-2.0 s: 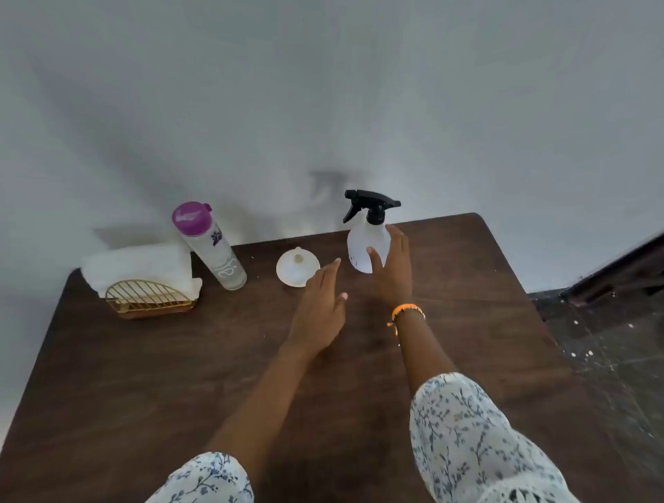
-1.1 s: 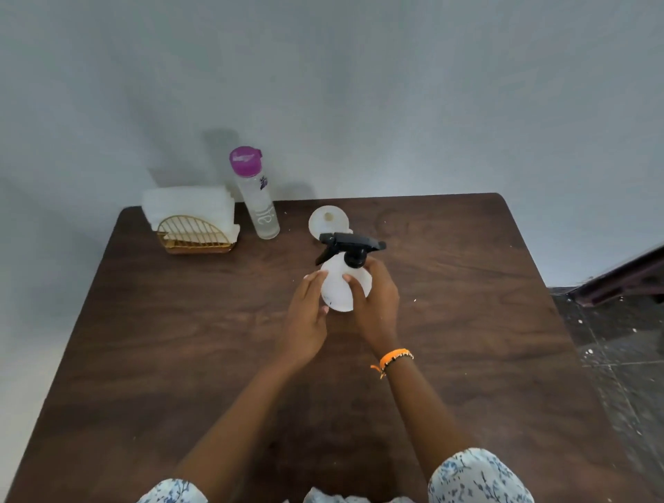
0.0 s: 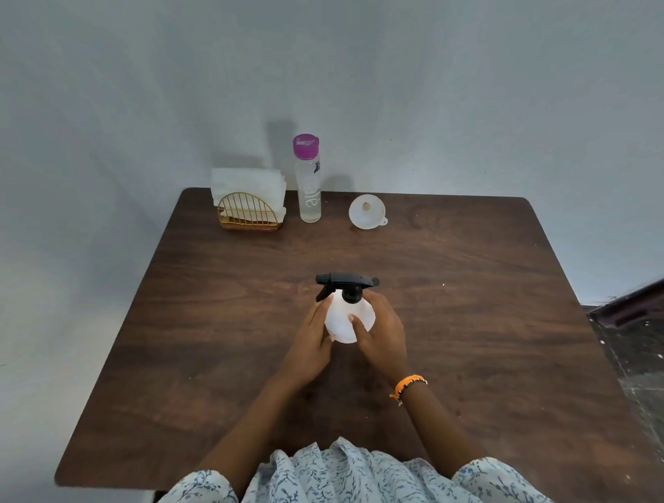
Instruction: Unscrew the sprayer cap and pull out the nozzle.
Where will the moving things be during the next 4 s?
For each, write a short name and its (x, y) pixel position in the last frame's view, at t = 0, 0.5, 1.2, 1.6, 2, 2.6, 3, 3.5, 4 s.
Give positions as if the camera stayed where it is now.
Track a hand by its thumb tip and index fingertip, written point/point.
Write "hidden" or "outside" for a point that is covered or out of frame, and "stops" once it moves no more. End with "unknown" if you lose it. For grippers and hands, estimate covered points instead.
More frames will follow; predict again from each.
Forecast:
black sprayer nozzle with tube: (349, 283) (346, 297) (350, 291) (349, 290) (355, 294) (360, 291) (357, 290) (361, 288) (362, 284)
left hand: (329, 334)/(333, 295) (321, 292)/(326, 270) (357, 311)/(350, 285) (353, 305)/(350, 295) (352, 308)/(351, 294) (355, 308)/(354, 290) (348, 311)/(352, 294) (355, 309)/(358, 292) (352, 303)/(357, 291)
right hand: (353, 315)/(357, 295) (382, 249)/(376, 239) (354, 303)/(354, 284) (340, 297)/(350, 281) (348, 301)/(339, 271) (364, 305)/(358, 268) (330, 320)/(357, 281) (358, 315)/(363, 290) (342, 301)/(357, 281)

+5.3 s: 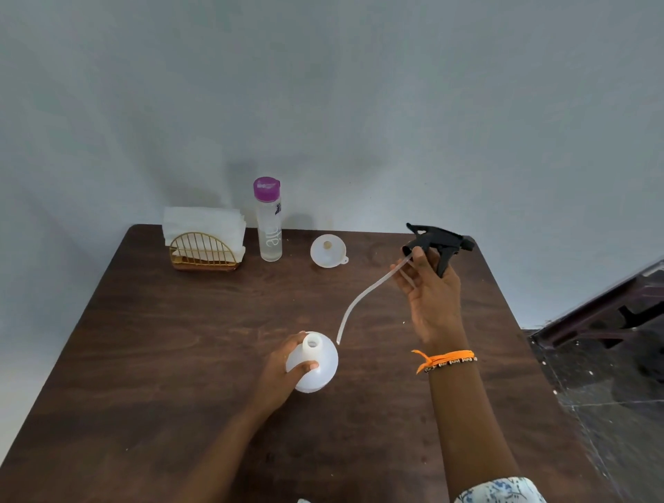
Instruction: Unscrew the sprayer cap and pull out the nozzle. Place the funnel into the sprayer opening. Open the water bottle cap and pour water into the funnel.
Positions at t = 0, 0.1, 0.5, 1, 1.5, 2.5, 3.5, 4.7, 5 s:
white spray bottle body: (313, 363) (313, 363) (313, 363) (312, 363) (314, 358) (314, 355) (313, 372) (299, 351) (299, 351)
black sprayer nozzle with tube: (438, 242) (421, 258) (372, 343) (369, 343) stops
white plastic funnel: (328, 251) (328, 251) (328, 251) (328, 251) (328, 251) (336, 273) (309, 328) (317, 325) (317, 325)
clear water bottle: (270, 229) (270, 229) (270, 229) (270, 229) (270, 229) (270, 229) (270, 229) (267, 225) (268, 210)
purple bottle cap: (267, 189) (267, 189) (267, 189) (267, 189) (267, 189) (267, 189) (267, 189) (263, 183) (268, 157)
left hand: (317, 361)/(309, 333) (318, 361)/(308, 332) (315, 364)/(307, 333) (315, 365)/(307, 334) (324, 361)/(312, 333) (323, 359)/(314, 337) (322, 359)/(310, 334) (247, 245)/(254, 232) (271, 236)/(254, 215)
right hand: (413, 250)/(410, 245) (402, 268)/(398, 264) (359, 351)/(360, 351) (366, 348)/(381, 352) (342, 304)/(345, 299) (350, 280)/(348, 272) (325, 309)/(320, 298) (258, 218)/(271, 201) (256, 193)/(274, 176)

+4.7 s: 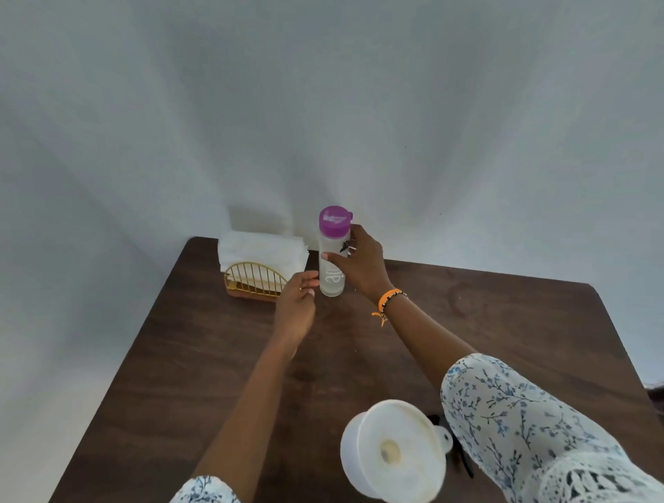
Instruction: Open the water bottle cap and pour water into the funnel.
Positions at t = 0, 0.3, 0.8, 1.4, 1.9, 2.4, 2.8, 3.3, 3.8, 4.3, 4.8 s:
clear water bottle: (333, 264) (340, 257) (412, 201) (549, 233) (549, 255) (570, 195) (560, 206) (594, 195) (612, 195) (605, 200) (611, 195)
purple bottle cap: (335, 220) (349, 199) outside hidden hidden hidden hidden hidden hidden hidden hidden
left hand: (309, 290)/(317, 272) (339, 289)/(321, 258) (432, 278)/(371, 210) (590, 377)/(492, 251) (558, 393)/(513, 297) (572, 347)/(498, 232) (574, 348)/(492, 230) (603, 355)/(507, 215) (619, 367)/(515, 221) (612, 379)/(505, 228) (626, 374)/(505, 207)
right hand: (324, 256)/(340, 234) (328, 239)/(351, 214) (423, 118)/(476, 54) unknown

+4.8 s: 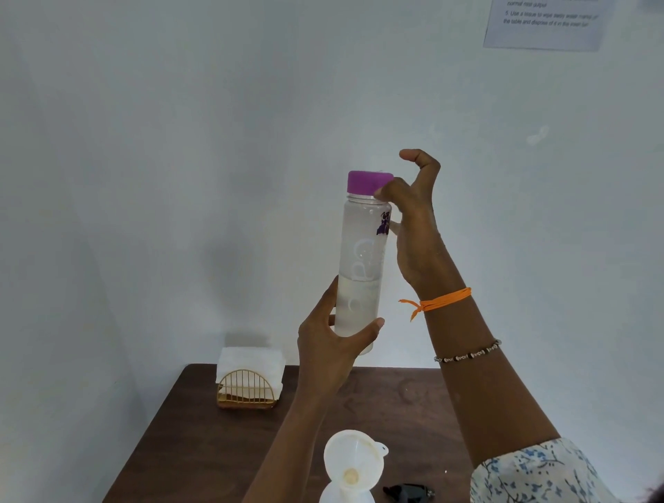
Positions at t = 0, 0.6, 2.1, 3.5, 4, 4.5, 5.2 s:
clear water bottle: (361, 270) (365, 267) (362, 265) (365, 300) (359, 319) (363, 324) (360, 334)
purple bottle cap: (370, 184) (376, 179) (373, 174) (406, 421) outside outside outside
left hand: (383, 317)/(346, 278) (388, 313)/(350, 273) (385, 312)/(347, 270) (386, 353)/(356, 317) (380, 379)/(348, 343) (383, 387)/(351, 349) (379, 393)/(348, 351)
right hand: (380, 186)/(399, 154) (353, 172)/(402, 145) (357, 173)/(384, 149) (401, 424)/(401, 408) outside outside (396, 347)/(398, 331)

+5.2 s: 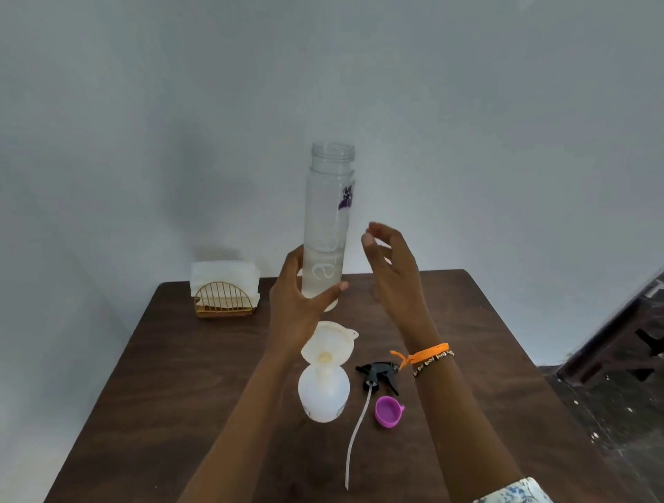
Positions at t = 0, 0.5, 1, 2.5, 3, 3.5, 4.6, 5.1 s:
clear water bottle: (327, 228) (343, 222) (387, 281) (398, 361) (401, 361) (402, 358) (405, 352) (406, 352)
left hand: (347, 281)/(316, 246) (359, 285)/(327, 244) (345, 355)/(312, 290) (345, 364)/(310, 317) stops
right hand: (364, 236)/(366, 223) (316, 213)/(340, 196) (359, 273)/(381, 244) (363, 360)/(372, 320) (364, 359)/(373, 320) (365, 359)/(371, 321) (372, 360)/(368, 319) (372, 361)/(368, 320)

